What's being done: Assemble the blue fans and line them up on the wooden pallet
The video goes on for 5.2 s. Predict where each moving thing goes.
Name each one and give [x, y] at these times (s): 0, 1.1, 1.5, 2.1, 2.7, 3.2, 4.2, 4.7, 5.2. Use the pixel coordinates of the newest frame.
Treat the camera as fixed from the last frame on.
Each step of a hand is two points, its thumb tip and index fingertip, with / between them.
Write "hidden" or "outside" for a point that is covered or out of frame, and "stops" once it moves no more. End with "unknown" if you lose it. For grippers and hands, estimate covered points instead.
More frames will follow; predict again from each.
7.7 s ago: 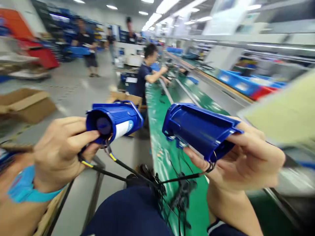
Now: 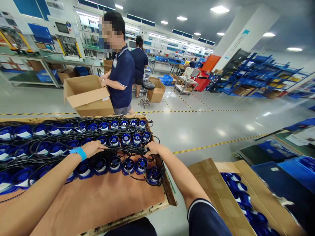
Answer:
blue fan with black cable: [154, 175] [154, 161] stops
left hand: [106, 150]/[109, 150] [143, 178]/[148, 168] [134, 178]/[136, 170] [119, 178]/[121, 175] outside unknown
right hand: [147, 155]/[145, 150] [153, 165]/[157, 156] [153, 169]/[154, 165] [143, 173]/[143, 169] outside unknown

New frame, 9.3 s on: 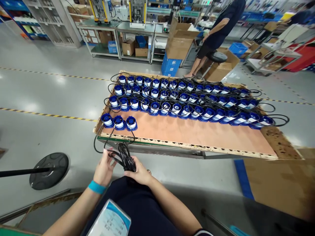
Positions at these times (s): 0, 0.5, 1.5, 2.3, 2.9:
bundle of black cables: [125, 159] [111, 165] [122, 112] [128, 110] [128, 110]
left hand: [111, 150]/[117, 150] [107, 152]/[109, 151] [111, 113]/[111, 112] [113, 136]/[111, 139] [120, 131]/[117, 134]

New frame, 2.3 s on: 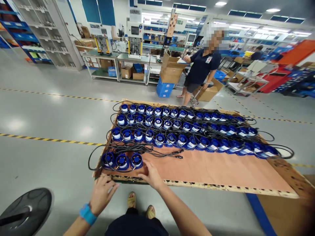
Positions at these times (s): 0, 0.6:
left hand: [117, 181]/[114, 183] [124, 169]/[119, 172]
right hand: [142, 173]/[143, 161] [153, 158]/[153, 157]

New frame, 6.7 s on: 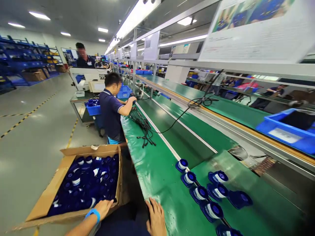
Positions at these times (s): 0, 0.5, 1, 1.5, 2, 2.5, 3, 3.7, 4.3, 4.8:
bunch of blue fan housings: hidden hidden [110, 180] [109, 179] [108, 165] [158, 163] [161, 164] [165, 163] [175, 160] [173, 160]
right hand: [152, 222]/[145, 201] [155, 229]/[148, 205] [157, 226]/[148, 204] [155, 229]/[147, 205] [149, 217]/[147, 199] [169, 177]/[171, 169] [171, 170]/[168, 159] [160, 166]/[166, 161] [167, 160]/[173, 156] [159, 200]/[161, 189]

